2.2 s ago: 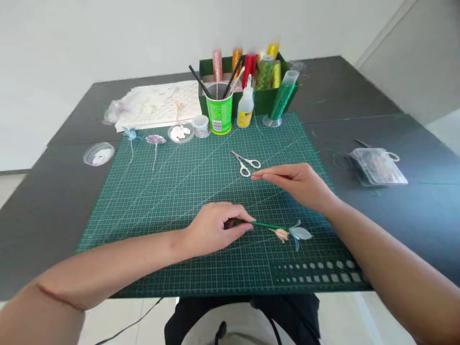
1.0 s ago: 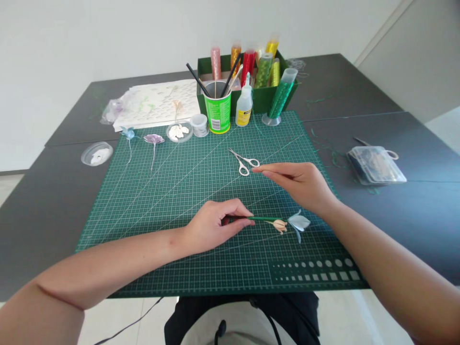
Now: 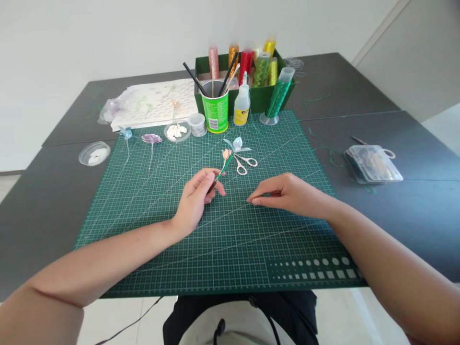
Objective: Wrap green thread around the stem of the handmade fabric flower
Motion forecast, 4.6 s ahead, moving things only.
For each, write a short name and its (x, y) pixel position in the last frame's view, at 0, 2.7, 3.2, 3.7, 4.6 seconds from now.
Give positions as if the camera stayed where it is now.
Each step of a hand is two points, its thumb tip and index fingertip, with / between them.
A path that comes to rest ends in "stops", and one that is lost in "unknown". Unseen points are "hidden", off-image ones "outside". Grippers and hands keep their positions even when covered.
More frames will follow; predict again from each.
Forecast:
blue and peach fabric flower with green stem: (227, 160) (202, 145) (203, 144) (207, 145) (212, 145)
left hand: (216, 172)/(224, 176) (198, 158)/(206, 166) (199, 158)/(207, 167) (203, 157)/(210, 166) (207, 158)/(214, 166)

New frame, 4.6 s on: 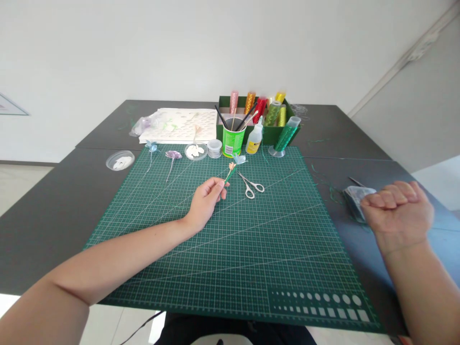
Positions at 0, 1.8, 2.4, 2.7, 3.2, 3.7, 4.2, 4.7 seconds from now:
blue and peach fabric flower with green stem: (231, 170) (239, 176) (248, 187) (244, 183) (262, 210) (273, 234) (274, 239) (275, 242)
thin green thread: hidden (281, 190) (241, 200) (241, 203) (247, 224) (257, 214) (256, 210) (253, 215)
left hand: (225, 180)/(229, 188) (230, 188)/(233, 195) (237, 196)/(239, 203) (235, 194)/(237, 201) (245, 213)/(245, 216) (253, 232)/(256, 231) (252, 236)/(255, 235) (253, 236)/(252, 235)
right hand: (409, 188)/(411, 203) (311, 201)/(292, 201) (242, 215)/(236, 203) (250, 214)/(240, 208) (257, 232)/(246, 235) (267, 211)/(257, 210) (262, 202)/(255, 202) (258, 207)/(251, 207)

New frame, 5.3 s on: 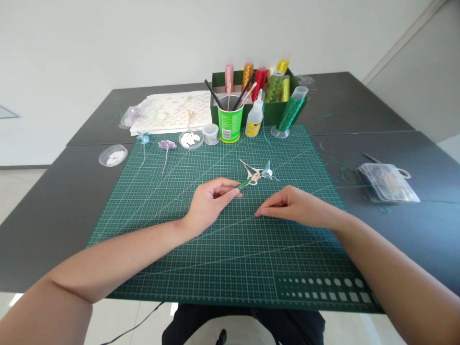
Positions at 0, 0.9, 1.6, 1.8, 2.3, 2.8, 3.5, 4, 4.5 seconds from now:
blue and peach fabric flower with green stem: (253, 179) (267, 203) (274, 220) (274, 221) (277, 226) (277, 225) (277, 219) (255, 183) (254, 181)
thin green thread: (251, 207) (262, 223) (258, 201) (257, 204) (255, 199) (253, 195) (253, 199) (280, 176) (249, 190)
left hand: (240, 190)/(241, 186) (245, 207)/(249, 204) (251, 221)/(257, 219) (252, 222)/(259, 220) (254, 226)/(260, 224) (253, 223)/(251, 223) (252, 219)/(253, 213) (245, 197)/(244, 195) (245, 195)/(245, 194)
right hand: (257, 215)/(256, 222) (305, 235)/(267, 235) (291, 206)/(255, 195) (294, 213)/(254, 199) (276, 204)/(250, 190) (269, 188)/(252, 184) (269, 179)/(252, 194) (287, 160)/(282, 177) (251, 209)/(239, 193)

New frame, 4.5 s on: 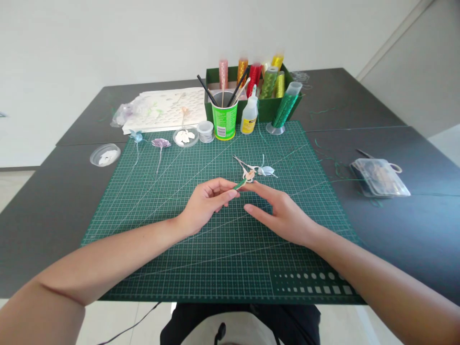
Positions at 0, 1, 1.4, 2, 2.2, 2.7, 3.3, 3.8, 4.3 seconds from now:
blue and peach fabric flower with green stem: (248, 178) (258, 194) (269, 223) (276, 237) (275, 234) (276, 229) (277, 218) (275, 214) (270, 210)
thin green thread: (243, 187) (244, 213) (256, 202) (253, 195) (252, 195) (249, 200) stops
left hand: (239, 192)/(239, 192) (244, 203)/(241, 199) (249, 223)/(248, 223) (252, 235)/(252, 235) (252, 231)/(251, 231) (252, 226)/(251, 225) (247, 219)/(249, 220) (247, 217)/(249, 217) (243, 214)/(245, 212)
right hand: (245, 206)/(234, 190) (254, 223)/(241, 225) (273, 200)/(256, 197) (262, 184)/(250, 180) (261, 185)/(249, 182) (257, 191)/(246, 192) (256, 193)/(247, 194) stops

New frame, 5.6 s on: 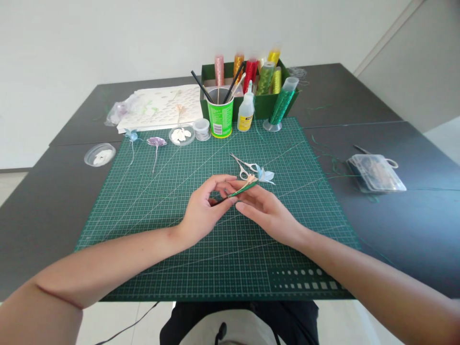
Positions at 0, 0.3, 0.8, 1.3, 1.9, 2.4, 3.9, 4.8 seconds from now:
blue and peach fabric flower with green stem: (250, 184) (249, 182) (252, 178) (253, 179) (249, 177) (254, 182) (270, 224) (267, 214)
thin green thread: (236, 196) (238, 194) (241, 193) (242, 194) (244, 190) (244, 204) (244, 199) (220, 182)
left hand: (238, 197)/(237, 180) (238, 196)/(236, 180) (241, 197)/(242, 184) (242, 193)/(245, 209) (237, 190)/(236, 205) (240, 195)/(241, 210) (247, 227)/(244, 237) (244, 220)/(251, 237)
right hand: (235, 203)/(227, 192) (234, 193)/(238, 190) (239, 191)/(238, 192) (240, 193)/(239, 192) (243, 188)/(242, 193) (251, 209)/(245, 213) (259, 180)/(243, 189) (219, 158)/(208, 158)

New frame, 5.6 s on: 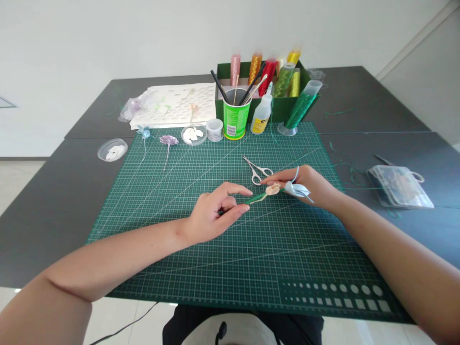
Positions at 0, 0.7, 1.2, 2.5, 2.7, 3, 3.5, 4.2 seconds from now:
blue and peach fabric flower with green stem: (271, 193) (295, 237) (291, 223) (254, 169) stops
small white-handled scissors: (257, 170) (257, 170) (267, 176) (263, 206) (263, 206) (263, 205) (265, 206) (260, 203)
left hand: (247, 206)/(250, 195) (264, 245)/(266, 245) (265, 234)/(263, 233) (243, 186)/(244, 190) stops
right hand: (267, 187)/(261, 189) (290, 157)/(287, 156) (281, 178)/(269, 169) (277, 211)/(264, 229) (276, 210)/(266, 228) (272, 209)/(266, 226) (272, 212)/(269, 224) (278, 203)/(262, 224)

